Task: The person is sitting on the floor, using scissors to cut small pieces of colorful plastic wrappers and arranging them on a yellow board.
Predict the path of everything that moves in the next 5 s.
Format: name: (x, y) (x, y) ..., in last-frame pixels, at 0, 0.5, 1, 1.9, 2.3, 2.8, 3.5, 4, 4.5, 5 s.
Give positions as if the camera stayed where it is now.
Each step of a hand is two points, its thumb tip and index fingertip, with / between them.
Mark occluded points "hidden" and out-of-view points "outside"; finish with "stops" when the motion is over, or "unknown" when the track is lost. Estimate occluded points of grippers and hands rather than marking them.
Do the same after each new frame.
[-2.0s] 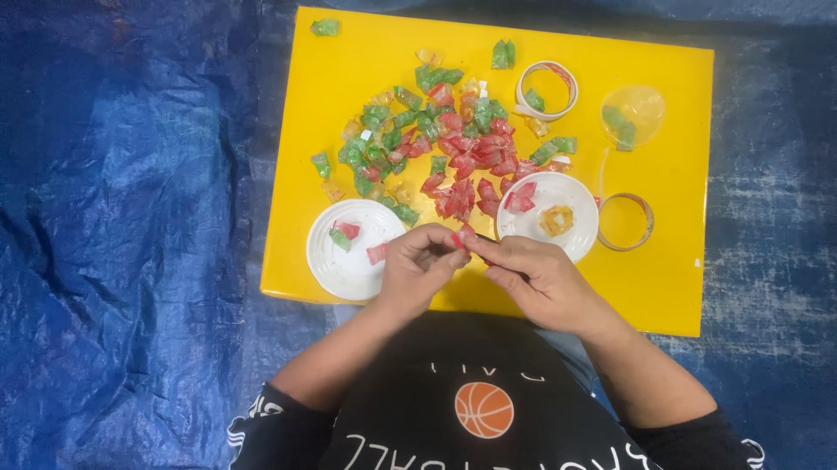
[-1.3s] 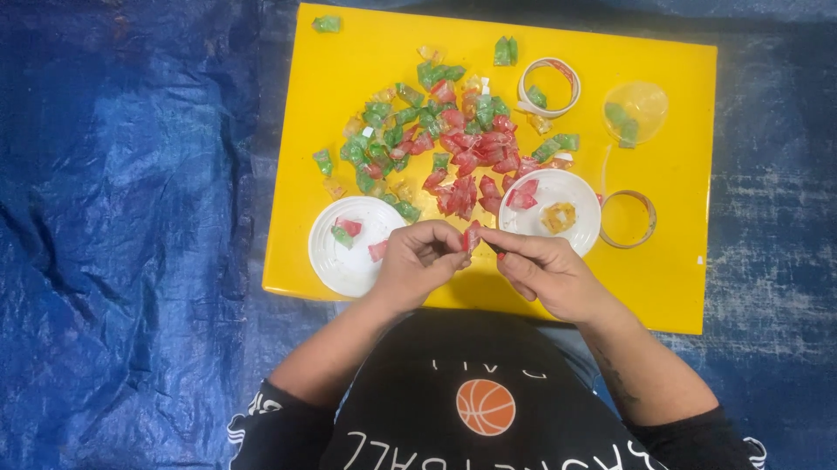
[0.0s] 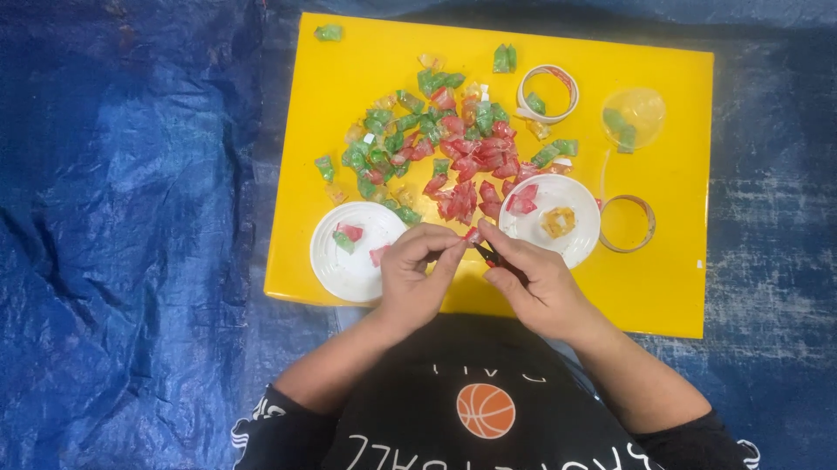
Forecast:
red-handled snip scissors: (498, 262) (499, 259) (498, 260) (490, 242) (494, 250) (500, 263) (492, 245) (530, 230) (500, 261) (495, 241)
right hand: (496, 273)/(483, 224) (517, 253)/(488, 236) (495, 271)/(483, 222) (493, 261)/(474, 231) (497, 260)/(482, 230) (500, 277)/(485, 229) (498, 261)/(475, 230) (536, 244)/(522, 208) (503, 271)/(481, 230) (497, 265)/(475, 233)

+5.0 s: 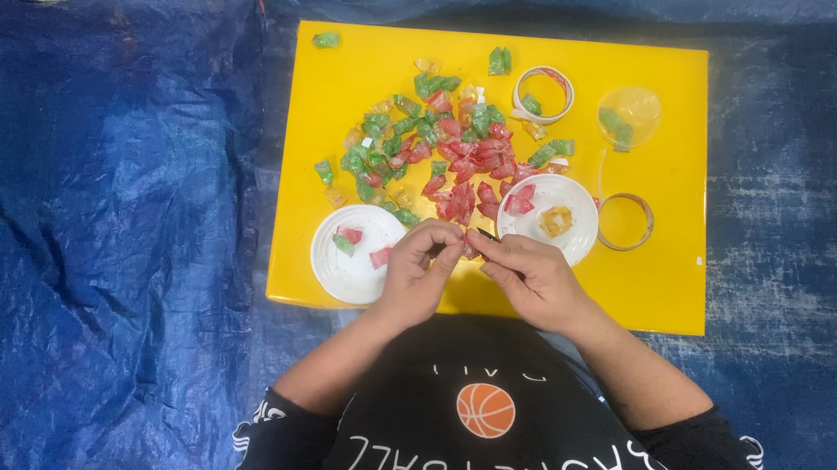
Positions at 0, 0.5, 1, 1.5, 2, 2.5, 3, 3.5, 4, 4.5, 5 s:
red-handled snip scissors: (490, 240) (491, 242) (517, 228) (511, 230) (522, 234) (527, 237) (490, 264) (491, 258) (486, 261) (487, 261) (503, 261)
red plastic wrapper piece: (468, 245) (470, 245) (473, 245) (468, 255) (466, 246) (473, 245) (462, 234) (451, 231) (453, 232) stops
left hand: (459, 244)/(462, 255) (455, 245)/(460, 255) (460, 262)/(472, 258) (463, 251)/(465, 236) (451, 244)/(458, 226) (465, 262)/(469, 247) (461, 249)/(455, 232) (455, 241)/(460, 224) (458, 245)/(453, 228) (455, 243)/(455, 230) (452, 241)/(448, 235)
right hand: (492, 263)/(470, 233) (494, 256)/(472, 226) (487, 250)/(506, 167) (483, 251)/(489, 191) (480, 250)/(493, 196) (499, 248)/(503, 190) (489, 275)/(470, 228) (498, 268)/(475, 226) (483, 268)/(460, 230) (487, 274)/(468, 227) (488, 272)/(483, 222)

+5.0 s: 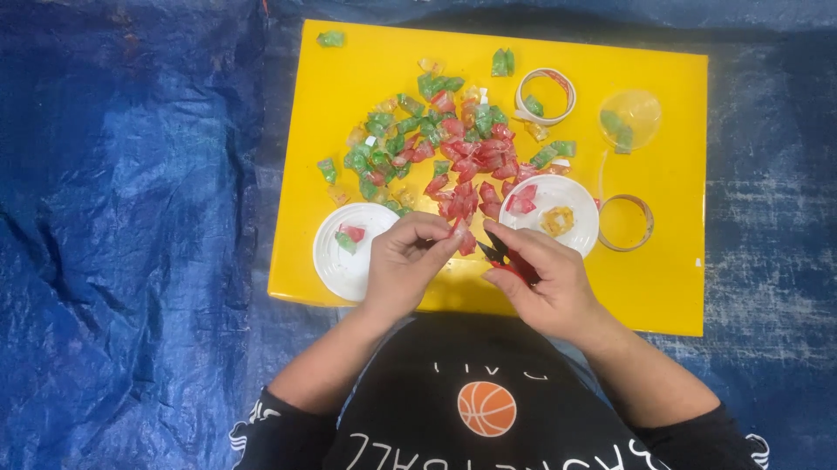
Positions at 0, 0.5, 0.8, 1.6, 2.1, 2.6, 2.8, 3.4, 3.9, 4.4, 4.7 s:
red-handled snip scissors: (507, 261) (496, 262) (496, 261) (491, 252) (488, 251) (489, 260) (483, 259) (507, 280) (495, 246) (492, 251) (502, 257)
left hand: (457, 240)/(452, 235) (455, 237)/(460, 232) (456, 238)/(461, 234) (461, 238)/(464, 237) (463, 244)/(462, 241) (460, 244)/(460, 237) (459, 244)/(459, 237) (465, 249)/(464, 246) (465, 254)/(467, 248) (464, 258)/(465, 252) (453, 254)/(449, 253)
right hand: (492, 272)/(488, 222) (484, 269)/(472, 229) (484, 270)/(469, 231) (503, 262)/(475, 229) (501, 263)/(475, 229) (484, 270)/(472, 223) (485, 264)/(468, 228) (504, 264)/(476, 232) (494, 266)/(476, 241) (503, 268)/(477, 239) (501, 262)/(487, 226)

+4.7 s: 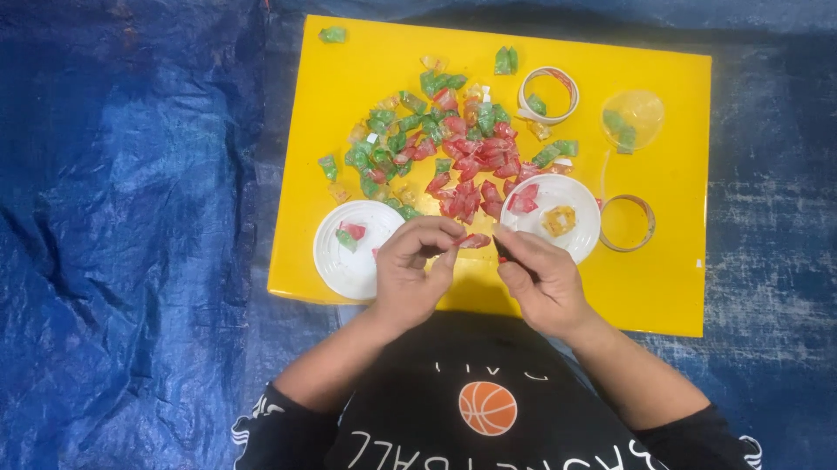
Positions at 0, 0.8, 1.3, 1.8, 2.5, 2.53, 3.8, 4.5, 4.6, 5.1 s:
red-handled snip scissors: (505, 256) (477, 291) (498, 289) (498, 280) (498, 227) (500, 226) (515, 214) (526, 226) (533, 220) (503, 238)
red plastic wrapper piece: (472, 242) (448, 290) (352, 236) (364, 236) stops
red plastic wrapper piece: hidden hidden hidden hidden (451, 213) (452, 214) (471, 206) (465, 230) (458, 234) (413, 203)
bunch of red wrapper pieces: (460, 202) (460, 202) (460, 202) (460, 202) (476, 238) (478, 239) hidden (479, 239) (477, 236) (460, 248)
left hand: (455, 252)/(451, 251) (446, 288)/(443, 280) (358, 238)/(355, 235) (442, 201)/(446, 195) (445, 219)/(444, 213) (445, 218)/(443, 212) (469, 230)/(466, 198) (475, 243)/(473, 230) (469, 247)/(467, 231) (413, 211)/(423, 192)
right hand: (504, 260)/(490, 224) (454, 284)/(453, 285) (475, 282)/(483, 290) (477, 274)/(482, 279) (464, 224)/(470, 210) (465, 222)/(471, 209) (492, 215)/(491, 209) (493, 221)/(494, 225) (501, 217)/(497, 221) (472, 236)/(476, 227)

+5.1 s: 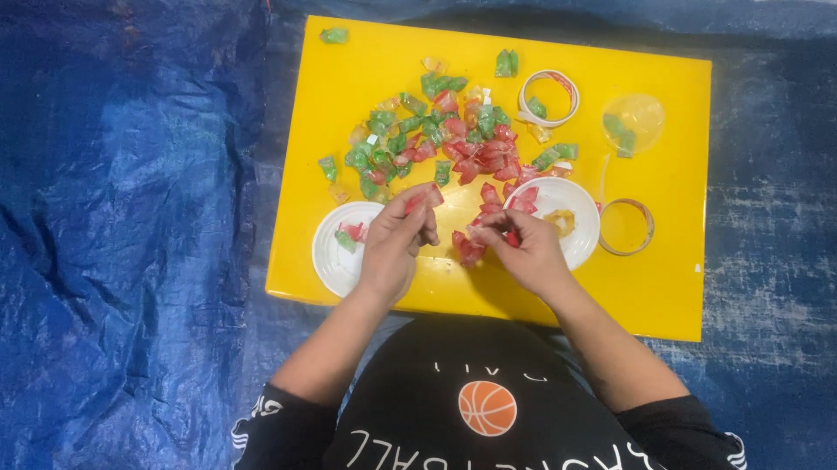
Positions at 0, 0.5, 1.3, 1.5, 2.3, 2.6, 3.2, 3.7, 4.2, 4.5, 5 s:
red-handled snip scissors: (511, 236) (523, 245) (530, 237) (528, 237) (488, 259) (493, 266) (491, 265) (482, 267) (497, 263) (493, 259) (523, 230)
red plastic wrapper piece: (422, 200) (457, 222) (473, 255) (476, 254) (458, 236) (453, 235) (454, 240) (452, 242) (456, 238) (453, 224) (475, 227)
left hand: (423, 207)/(433, 188) (446, 234)/(460, 209) (456, 258)/(466, 247) (464, 263)/(468, 246) (458, 255)/(450, 220) (459, 255)/(447, 215) (450, 238)/(450, 224) (452, 232)/(454, 208) (456, 232)/(454, 207) (461, 246)/(453, 198) (469, 249)/(461, 197)
right hand: (481, 235)/(484, 225) (491, 238)/(488, 230) (490, 242)/(485, 239) (487, 237)/(480, 225) (495, 284)/(490, 228) (488, 278)/(473, 229) (490, 278)/(466, 235) (487, 280)/(463, 244) (492, 266)/(467, 233) (493, 271)/(474, 228) (488, 245)/(519, 172)

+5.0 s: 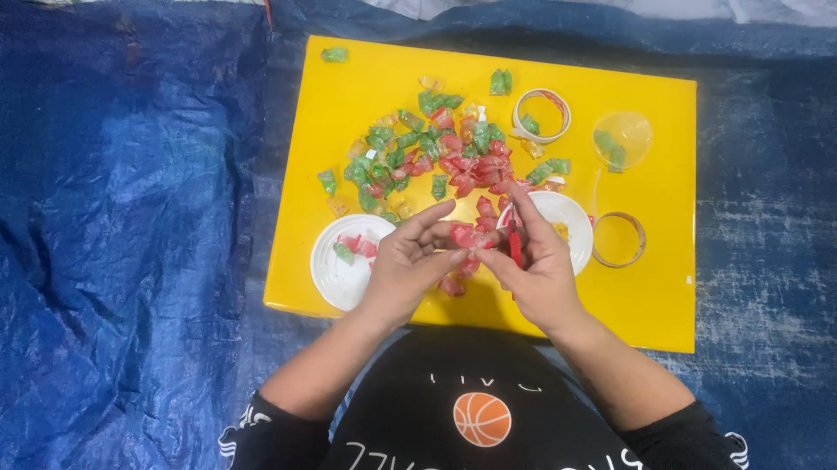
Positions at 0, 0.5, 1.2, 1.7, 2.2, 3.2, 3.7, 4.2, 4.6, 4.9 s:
red-handled snip scissors: (515, 240) (505, 249) (514, 224) (495, 219) (484, 275) (480, 274) (483, 276) (478, 275) (473, 247) (472, 268)
red plastic wrapper piece: (468, 238) (475, 240) (466, 238) (465, 247) (446, 246) stops
left hand: (463, 259)/(455, 209) (467, 259)/(468, 250) (471, 258)/(473, 254) (468, 262)/(477, 271) (448, 263)/(450, 259) (450, 264)/(452, 272) (448, 263)/(450, 267) (453, 260)/(456, 264) (453, 256)/(453, 254) (453, 253)/(455, 248)
right hand: (482, 255)/(510, 184) (473, 266)/(490, 202) (474, 234)/(489, 176) (471, 240)/(472, 186) (490, 287)/(469, 243) (485, 276)/(456, 243) (481, 292)/(463, 239) (484, 290)/(458, 245) (476, 281)/(453, 242) (482, 279)/(461, 239)

